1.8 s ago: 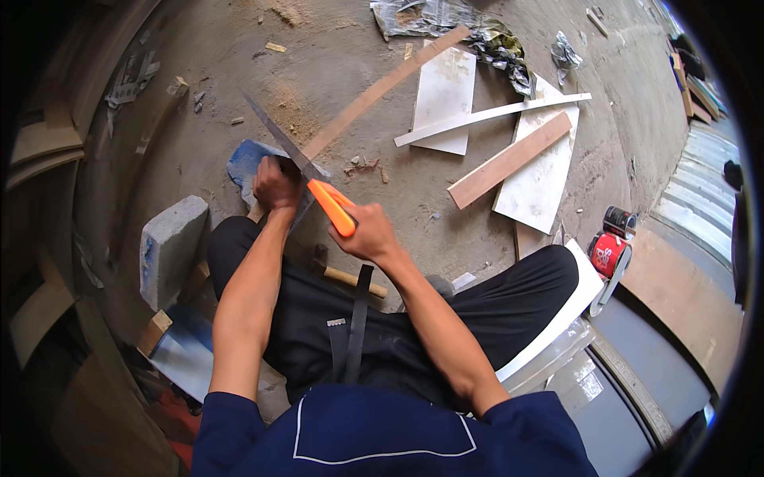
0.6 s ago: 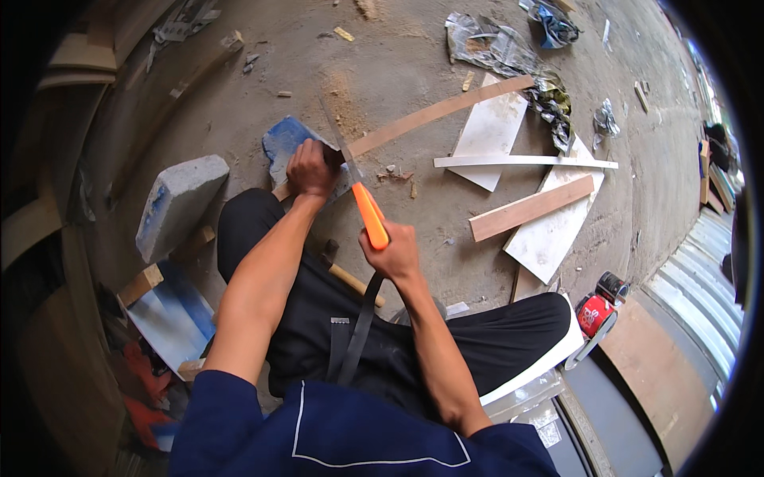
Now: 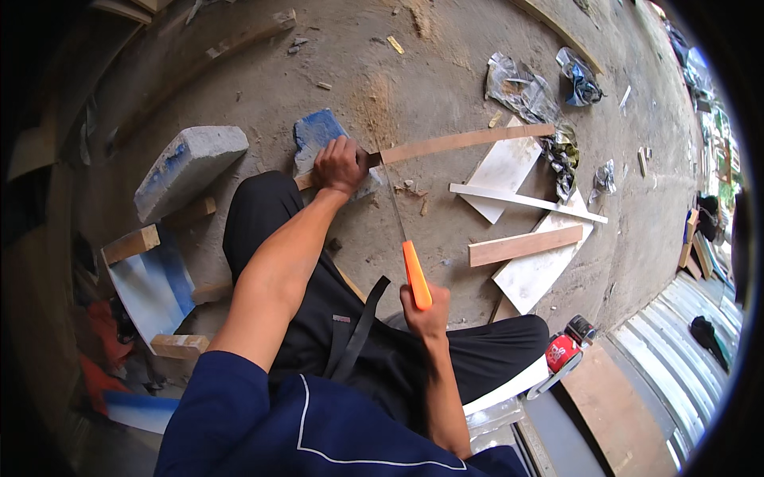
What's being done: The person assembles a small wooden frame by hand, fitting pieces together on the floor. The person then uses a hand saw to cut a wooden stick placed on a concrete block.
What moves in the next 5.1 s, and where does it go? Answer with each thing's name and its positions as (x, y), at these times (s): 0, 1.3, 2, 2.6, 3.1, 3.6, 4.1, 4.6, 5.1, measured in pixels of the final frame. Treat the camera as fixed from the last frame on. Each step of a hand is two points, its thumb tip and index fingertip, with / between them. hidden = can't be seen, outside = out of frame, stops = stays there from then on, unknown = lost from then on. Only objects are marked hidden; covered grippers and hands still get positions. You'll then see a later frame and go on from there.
hand saw with orange handle: (406, 242) (407, 228) (407, 237) (411, 203) (402, 185) (406, 226) (418, 256) (406, 210) (400, 177)
right hand: (401, 281)/(405, 281) (404, 278)/(409, 279) (405, 283)/(411, 286) (410, 247)/(417, 254) (401, 234)/(408, 238) (405, 274)/(410, 275) (414, 294)/(417, 295) (402, 258)/(410, 260) (397, 222)/(404, 229)

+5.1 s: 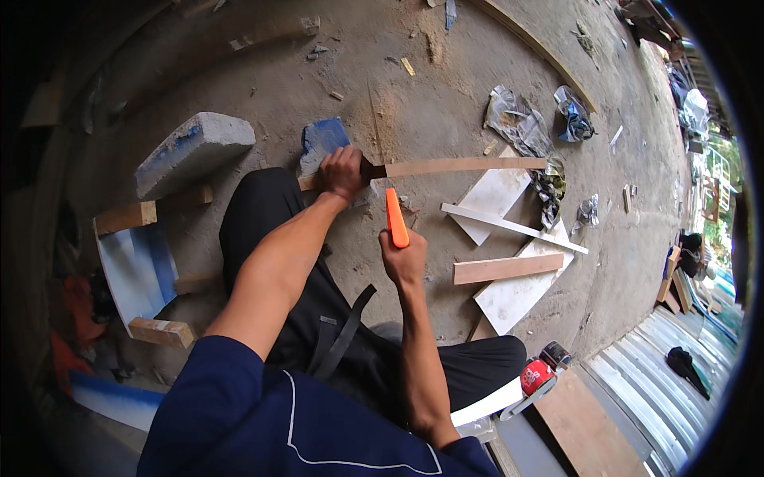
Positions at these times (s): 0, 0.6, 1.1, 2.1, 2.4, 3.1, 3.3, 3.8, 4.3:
hand saw with orange handle: (390, 191) (398, 261) (392, 227) (392, 234) (389, 198) (383, 200) (385, 253) (390, 241) (389, 196)
left hand: (362, 159)/(356, 162) (355, 160)/(351, 162) (356, 161)/(349, 164) (354, 158)/(348, 161) (361, 159)/(355, 162) (356, 156)/(350, 160) (346, 156)/(339, 160) (351, 155)/(344, 160) (359, 160)/(352, 164)
right hand: (384, 233)/(390, 240) (391, 300)/(394, 302) (385, 272)/(391, 275) (386, 278)/(392, 281) (381, 241)/(387, 246) (376, 244)/(384, 249) (378, 296)/(383, 296) (382, 286)/(387, 285) (383, 250)/(388, 252)

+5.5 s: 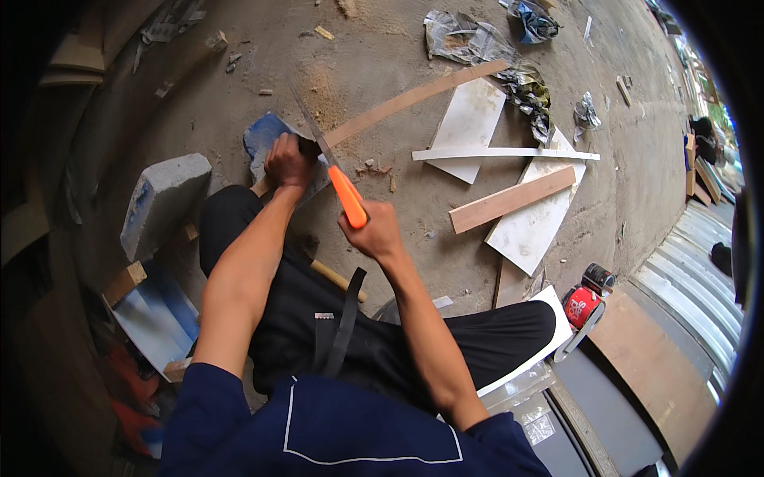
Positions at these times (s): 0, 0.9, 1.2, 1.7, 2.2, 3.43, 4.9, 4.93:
hand saw with orange handle: (333, 169) (362, 209) (348, 183) (361, 211) (371, 232) (362, 197) (373, 232) (374, 234)
right hand: (346, 223)/(354, 222) (369, 262)/(377, 262) (359, 239)/(366, 238) (370, 265)/(379, 269) (377, 282)/(383, 285) (373, 256)/(384, 258) (378, 281)/(391, 285) (375, 275)/(388, 279)

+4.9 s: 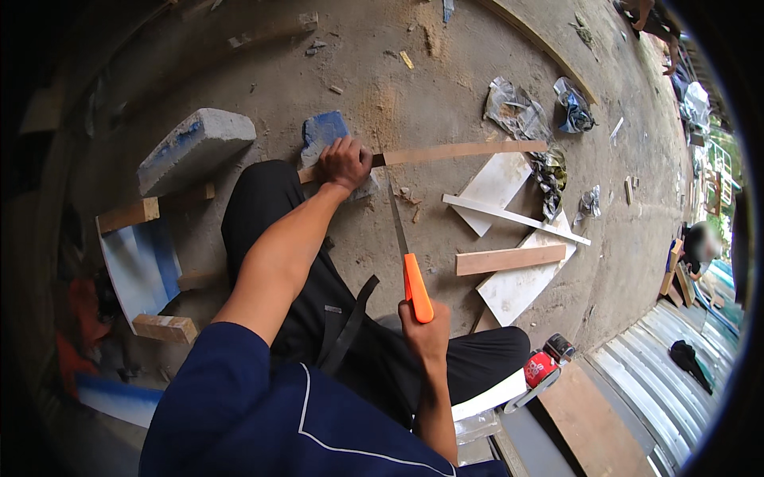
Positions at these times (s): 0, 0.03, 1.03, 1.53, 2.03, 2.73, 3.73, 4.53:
hand saw with orange handle: (408, 254) (408, 255) (401, 215) (408, 256) (412, 241) (414, 272) (402, 204) (399, 222)
right hand: (401, 297)/(407, 304) (399, 291)/(407, 298) (401, 268)/(408, 274) (400, 295)/(406, 301) (405, 288)/(411, 293) (406, 303)/(411, 307) (399, 262)/(406, 267) (395, 271)/(400, 274)

